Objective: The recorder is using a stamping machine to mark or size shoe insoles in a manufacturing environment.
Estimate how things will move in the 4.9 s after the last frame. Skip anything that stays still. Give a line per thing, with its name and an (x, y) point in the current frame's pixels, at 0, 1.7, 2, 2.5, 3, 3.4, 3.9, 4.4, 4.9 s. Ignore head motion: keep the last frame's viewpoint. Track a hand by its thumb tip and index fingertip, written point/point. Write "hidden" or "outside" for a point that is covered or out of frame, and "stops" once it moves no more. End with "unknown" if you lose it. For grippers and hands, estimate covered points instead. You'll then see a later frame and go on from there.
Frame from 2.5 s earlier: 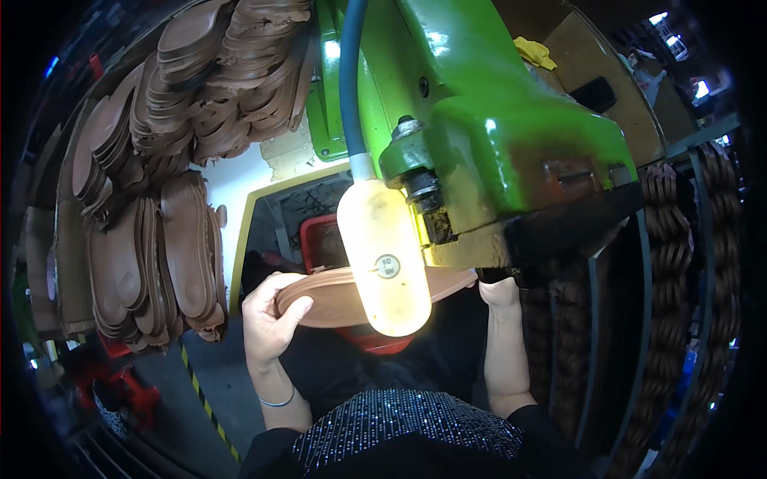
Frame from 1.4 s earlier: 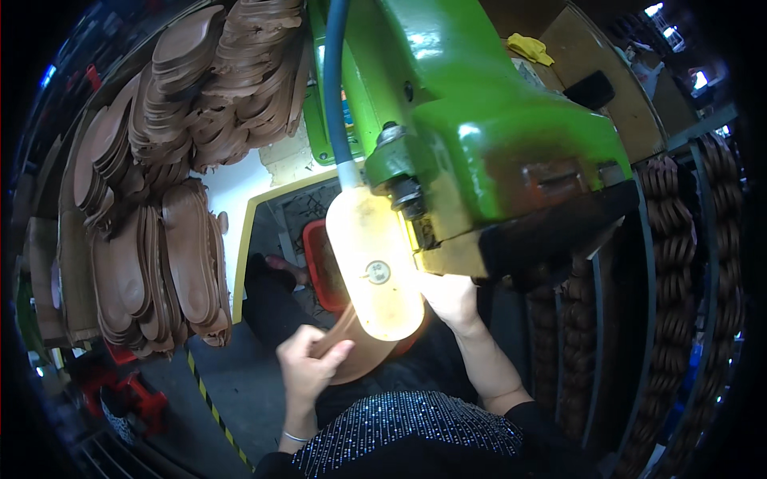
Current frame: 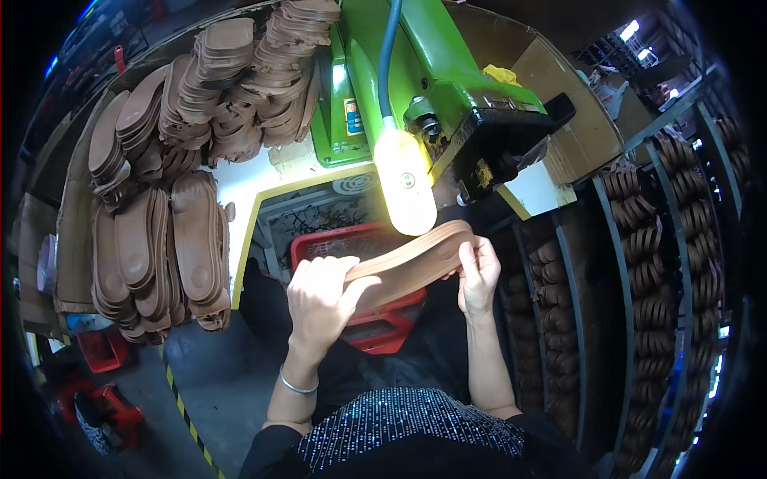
brown shoe sole: (405, 265) (422, 280) (528, 195) (482, 126) hidden hidden hidden hidden hidden
brown shoe sole: (195, 236) (195, 236) (195, 236) (198, 242) (296, 279) (359, 291) (397, 304) (426, 304) (416, 286)
left hand: (371, 281)/(353, 265) (371, 263)/(371, 256) (254, 277)/(230, 265) (192, 288)/(172, 288) (228, 313)/(208, 264) (314, 278)/(309, 263) (376, 276)/(372, 258) (416, 296)/(412, 284) (403, 287)/(396, 272)
right hand: (466, 244)/(461, 241) (409, 249)/(421, 234) (553, 209)/(567, 202) (480, 165)/(507, 161) (640, 406)/(673, 391) (628, 410)/(660, 408) (625, 425)/(644, 433) (631, 415)/(644, 422) (616, 403)/(632, 394)

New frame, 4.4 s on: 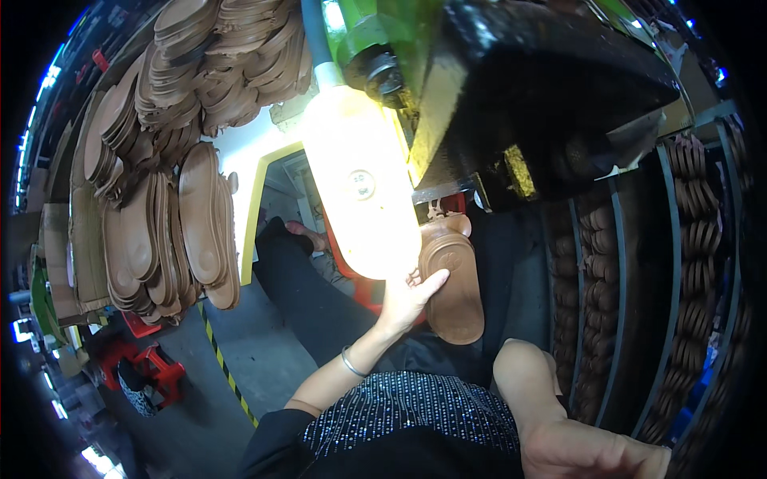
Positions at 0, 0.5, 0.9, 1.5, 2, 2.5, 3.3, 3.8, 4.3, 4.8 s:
brown shoe sole: (453, 285) (442, 265) (438, 267) (496, 262) (469, 237) (376, 258) (447, 280) (467, 274) (449, 290) (480, 268)
left hand: (443, 273)/(441, 256) (427, 263)/(421, 244) (443, 233)/(438, 217) (443, 247)/(435, 222) (409, 251)/(406, 226) (319, 276)/(310, 247) (435, 227)/(436, 216) (439, 240)/(438, 219) (426, 246)/(426, 219) (434, 236)/(432, 221)

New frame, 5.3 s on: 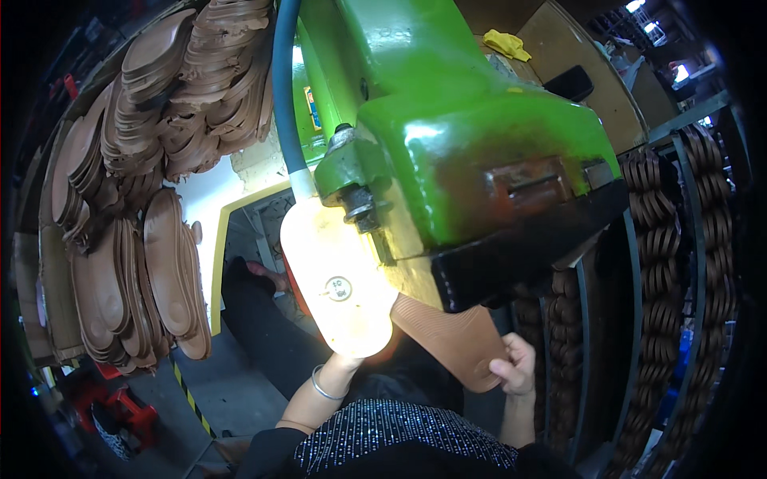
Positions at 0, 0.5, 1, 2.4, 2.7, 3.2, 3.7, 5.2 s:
brown shoe sole: (446, 333) (429, 304) (446, 308) (368, 318) (369, 340) (464, 276) (434, 89) hidden
brown shoe sole: (168, 261) (168, 261) (168, 261) (168, 261) (168, 261) (168, 261) (173, 282) (398, 313)
left hand: (394, 288)/(391, 290) (377, 301)/(371, 273) (366, 290)/(370, 273) (322, 302)/(309, 302) (343, 331)/(329, 334) (295, 289)/(278, 271) (188, 293)/(164, 291) (378, 334)/(356, 290)
right hand: (495, 363)/(493, 348) (529, 258)/(528, 245) (529, 292)/(528, 277) (409, 277)/(409, 256) (376, 294)/(378, 264) (525, 238)/(523, 244) (437, 126)/(436, 125) (446, 327)/(443, 303)

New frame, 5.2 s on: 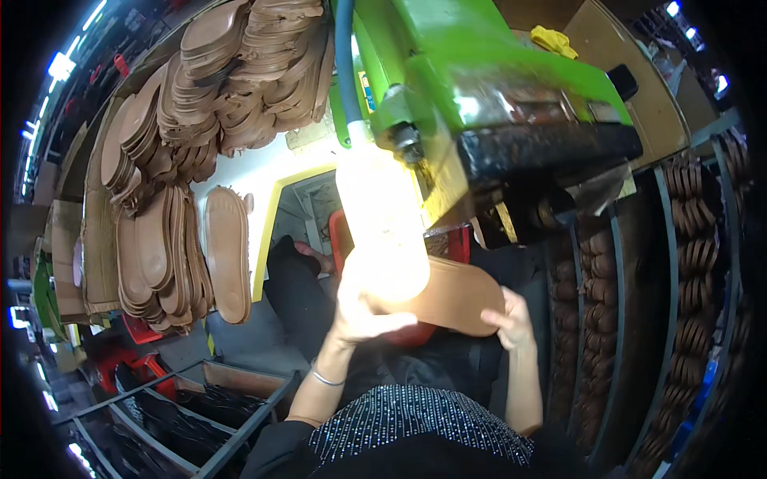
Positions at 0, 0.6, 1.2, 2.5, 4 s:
brown shoe sole: (437, 293) (469, 306) (461, 276) (462, 299) (484, 284)
left hand: (415, 310)/(398, 264) (433, 269)/(426, 252) (377, 286)/(371, 259) (419, 282)/(408, 252) (414, 267)/(411, 251)
right hand: (483, 316)/(483, 291) (487, 353)/(491, 316) (536, 251)/(541, 227) (512, 340)/(514, 328) (575, 264)/(574, 249)

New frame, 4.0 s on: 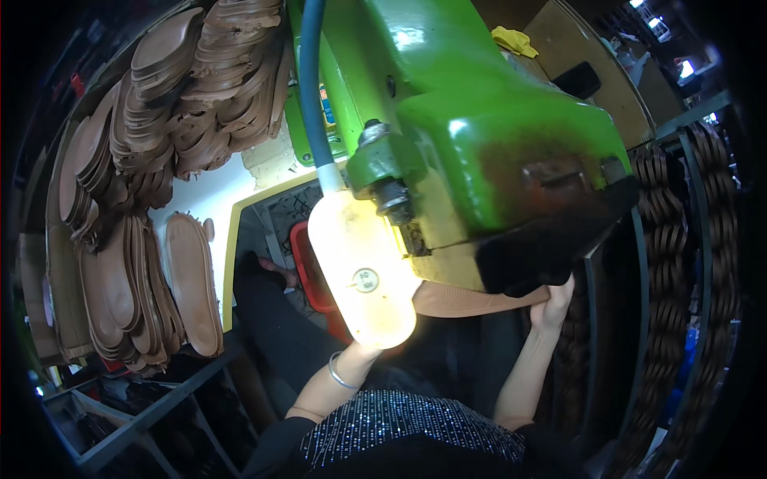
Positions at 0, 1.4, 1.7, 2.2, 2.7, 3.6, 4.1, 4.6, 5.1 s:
brown shoe sole: (461, 299) (341, 320) (366, 346) (410, 310) (446, 317) (481, 275) (440, 289) (415, 285) (489, 237)
left hand: (388, 286)/(383, 271) (347, 294)/(322, 281) (350, 328)/(326, 324) (415, 279)/(410, 255) (394, 301)/(379, 269) (395, 282)/(392, 280) (378, 301)/(377, 284) (334, 301)/(330, 283) (374, 307)/(361, 279)
right hand: (547, 267)/(546, 251) (439, 272)/(437, 242) (399, 281)/(402, 244) (415, 309)/(423, 282) (491, 324)/(496, 313) (554, 252)/(555, 244) (537, 252)/(536, 242) (505, 246)/(507, 238) (455, 264)/(466, 240)

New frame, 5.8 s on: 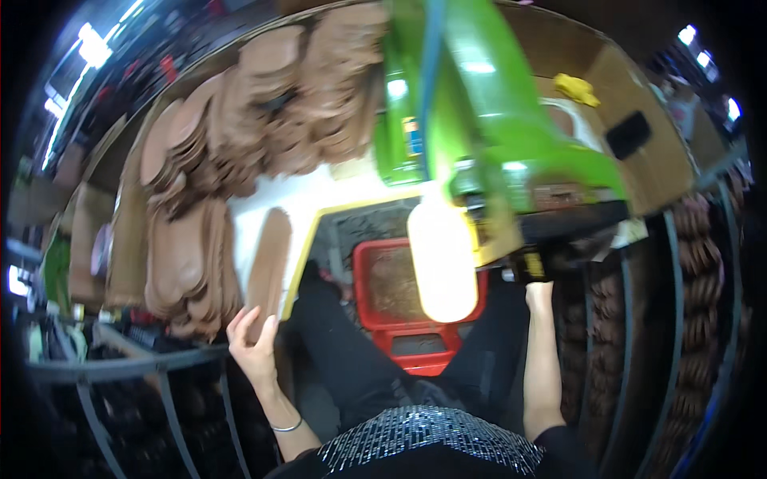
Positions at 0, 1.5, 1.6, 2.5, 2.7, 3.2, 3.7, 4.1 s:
brown shoe sole: (267, 271) (504, 334) (494, 323) (440, 307) (506, 289) (415, 307) (409, 311) (405, 340)
left hand: (272, 322)/(256, 312) (455, 311)/(450, 297) (455, 308)/(451, 298) (401, 325)/(393, 305) (457, 296)/(453, 279) (358, 301)/(361, 287) (350, 304)/(349, 288) (358, 369)/(355, 357)
right hand: (522, 251)/(525, 240) (577, 302)/(580, 290) (583, 275)/(586, 259) (555, 272)/(548, 247) (596, 242)/(594, 226) (529, 273)/(527, 250) (506, 281)/(511, 256) (453, 291)/(464, 261)

